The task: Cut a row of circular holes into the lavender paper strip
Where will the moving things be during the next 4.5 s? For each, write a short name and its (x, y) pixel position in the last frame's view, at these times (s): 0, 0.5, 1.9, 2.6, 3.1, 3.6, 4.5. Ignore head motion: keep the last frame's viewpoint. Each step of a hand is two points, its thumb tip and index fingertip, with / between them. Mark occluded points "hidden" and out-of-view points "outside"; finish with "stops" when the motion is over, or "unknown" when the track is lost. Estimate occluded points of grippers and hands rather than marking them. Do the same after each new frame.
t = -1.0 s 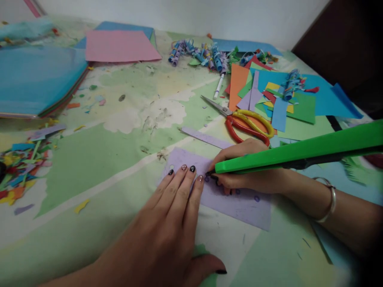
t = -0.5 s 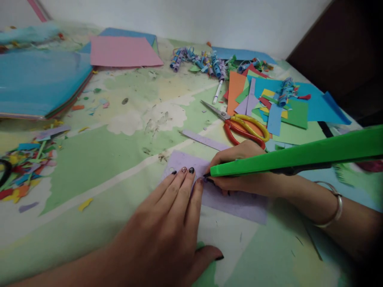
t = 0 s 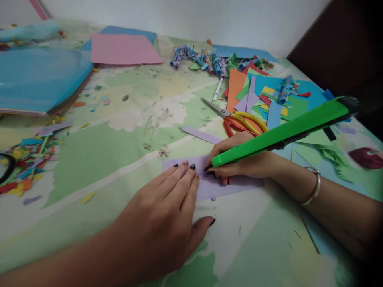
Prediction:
lavender paper strip with circles: (209, 180) (209, 180) (203, 187) stops
green utility knife: (281, 135) (286, 134) (283, 139) (287, 145) (282, 137) (287, 146) (284, 135)
left hand: (210, 213)/(203, 179) (210, 217)/(203, 180) (208, 219)/(204, 193) (212, 230)/(205, 200) (208, 221)/(205, 197) (215, 244)/(209, 206) (212, 232)/(205, 194)
right hand: (211, 171)/(210, 171) (212, 170)/(210, 172) (210, 178)/(206, 175) (208, 183)/(205, 180) (209, 179)/(207, 177) (209, 181)/(206, 179) (209, 176)/(209, 176)

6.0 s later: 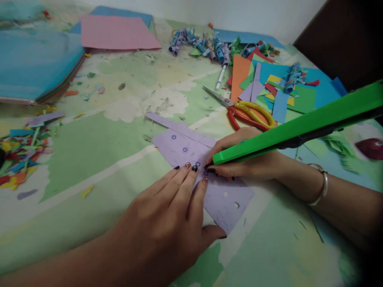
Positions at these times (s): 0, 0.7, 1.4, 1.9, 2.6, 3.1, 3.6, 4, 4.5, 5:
lavender paper strip with circles: (205, 175) (204, 176) (204, 177) (205, 177) (204, 176) (190, 170) (190, 171) (189, 171) (190, 171) (196, 176)
green utility knife: (296, 129) (299, 127) (296, 128) (294, 131) (297, 128) (298, 131) (288, 135) (283, 141) (287, 140) (295, 122)
left hand: (225, 224)/(207, 184) (219, 217)/(205, 180) (219, 217)/(205, 180) (220, 218)/(204, 180) (221, 216)/(204, 181) (226, 218)/(209, 190) (219, 215)/(209, 193) (217, 214)/(210, 193) (217, 214)/(209, 194) (214, 211)/(203, 187)
right hand: (212, 170)/(208, 168) (211, 170)/(207, 168) (210, 170)/(207, 167) (209, 170)/(207, 167) (212, 168)/(208, 165) (211, 174)/(205, 172) (210, 178)/(207, 174) (210, 178)/(206, 175) (210, 180)/(205, 175) (210, 170)/(210, 166)

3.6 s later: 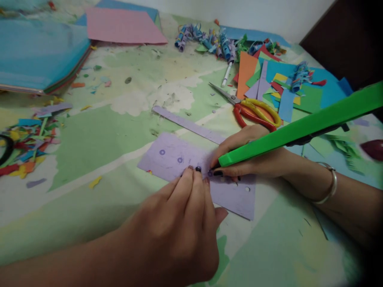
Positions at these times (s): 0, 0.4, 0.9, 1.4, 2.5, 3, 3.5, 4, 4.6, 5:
lavender paper strip with circles: (197, 165) (196, 165) (197, 165) (203, 171) (195, 168) (195, 168) (196, 168) (195, 168) (196, 169) (191, 171)
green utility knife: (300, 130) (295, 136) (298, 135) (308, 117) (299, 141) (298, 145) (298, 143) (295, 144) (296, 144) (301, 131)
left hand: (227, 209)/(217, 188) (225, 208)/(217, 188) (224, 208)/(216, 189) (222, 205)/(211, 182) (219, 205)/(214, 185) (217, 204)/(210, 185) (215, 203)/(210, 184) (214, 203)/(209, 184) (213, 202)/(209, 184) (215, 198)/(211, 186)
right hand: (217, 173)/(214, 169) (217, 173)/(212, 170) (217, 175)/(211, 170) (218, 165)/(217, 161) (220, 173)/(209, 169) (220, 170)/(212, 169) (221, 171)/(214, 171) (220, 172)/(212, 171) (219, 171)/(209, 168) (221, 160)/(219, 163)

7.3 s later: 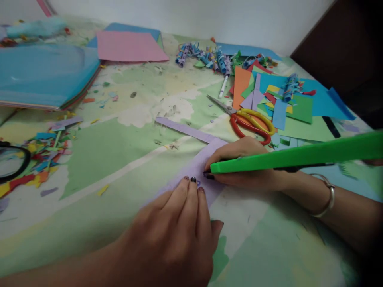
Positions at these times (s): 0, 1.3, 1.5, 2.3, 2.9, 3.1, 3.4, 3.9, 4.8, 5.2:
lavender paper strip with circles: (191, 177) (196, 175) (196, 175) (196, 175) (202, 175) (203, 175) (203, 175) (202, 175) (205, 176) (209, 186)
green utility knife: (296, 157) (285, 135) (285, 136) (286, 140) (286, 135) (285, 139) (284, 141) (285, 140) (298, 137) (319, 119)
left hand: (218, 218)/(208, 192) (213, 211)/(209, 188) (214, 211)/(210, 188) (214, 210)/(210, 187) (210, 202)/(212, 187) (209, 205)/(213, 187) (208, 201)/(210, 186) (208, 201)/(210, 185) (209, 202)/(212, 186) (211, 186)/(210, 168)
right hand: (215, 176)/(210, 174) (214, 173)/(210, 169) (213, 172)/(210, 170) (213, 170)/(211, 172) (212, 168)/(211, 169) (213, 167)/(214, 169) (215, 167)/(215, 169) (215, 167)/(217, 170) (217, 168)/(218, 171) (224, 136)/(231, 146)

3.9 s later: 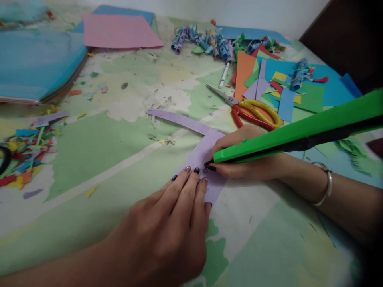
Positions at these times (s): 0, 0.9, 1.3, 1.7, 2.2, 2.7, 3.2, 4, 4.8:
lavender paper strip with circles: (200, 174) (203, 175) (207, 186) (203, 189) (205, 163) (232, 148) (234, 167) (235, 174) hidden
green utility knife: (296, 133) (316, 129) hidden hidden hidden hidden hidden hidden hidden
left hand: (206, 203)/(209, 185) (207, 204)/(211, 186) (210, 187)/(208, 167) (213, 184)/(204, 143) (228, 151)/(219, 149) (255, 131)/(243, 119) (252, 151)/(241, 133) (252, 161)/(237, 146) unknown
right hand: (215, 164)/(216, 167) (217, 165)/(217, 168) (224, 130)/(232, 141) (245, 107)/(235, 97) (257, 106)/(238, 91) (268, 128)/(256, 141) (265, 131)/(254, 154) (268, 149)/(250, 166) (296, 128)/(270, 147)

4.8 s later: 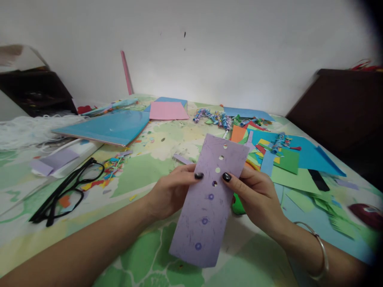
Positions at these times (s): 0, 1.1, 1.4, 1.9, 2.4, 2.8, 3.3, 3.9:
lavender paper strip with circles: (209, 199) (212, 212) (212, 214) (215, 212) (216, 215) (216, 217) (213, 216) (212, 212)
left hand: (206, 176)/(216, 176) (217, 191)/(221, 185) (216, 189)/(219, 185) (213, 194)/(216, 185) (212, 203)/(219, 191) (210, 205)/(217, 196) (210, 204)/(218, 196) (206, 200)/(215, 191)
right hand: (225, 176)/(219, 183) (221, 180)/(217, 190) (220, 183)/(217, 195) (221, 182)/(216, 190) (214, 187)/(212, 193) (212, 193)/(207, 194) (213, 192)/(208, 197) (213, 188)/(211, 194)

